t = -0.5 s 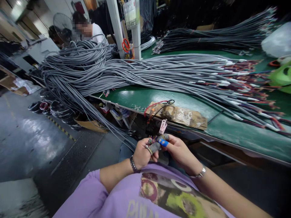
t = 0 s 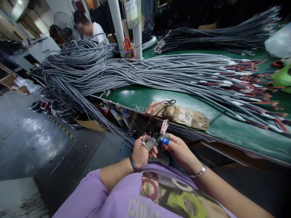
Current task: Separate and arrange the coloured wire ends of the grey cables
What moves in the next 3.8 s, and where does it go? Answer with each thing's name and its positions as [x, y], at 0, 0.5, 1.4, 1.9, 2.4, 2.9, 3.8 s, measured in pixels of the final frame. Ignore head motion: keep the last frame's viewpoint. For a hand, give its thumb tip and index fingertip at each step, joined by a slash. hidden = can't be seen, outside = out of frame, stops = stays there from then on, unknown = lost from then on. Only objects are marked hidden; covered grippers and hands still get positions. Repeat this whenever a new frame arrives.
bunch of grey cables with coloured wire ends: [147, 140] [152, 139] [151, 140] [157, 148] [159, 148] [139, 136] [158, 161]
left hand: [155, 138]/[154, 144] [161, 139]/[159, 144] [160, 140]/[158, 144] [160, 141]/[158, 139] [161, 142]/[162, 141] [150, 135]/[147, 140] [163, 162]/[165, 158]
right hand: [161, 138]/[163, 143] [166, 125]/[165, 133] [175, 121]/[164, 129] [168, 121]/[162, 126] [170, 121]/[163, 126] [169, 132]/[166, 134] [165, 165]/[161, 158]

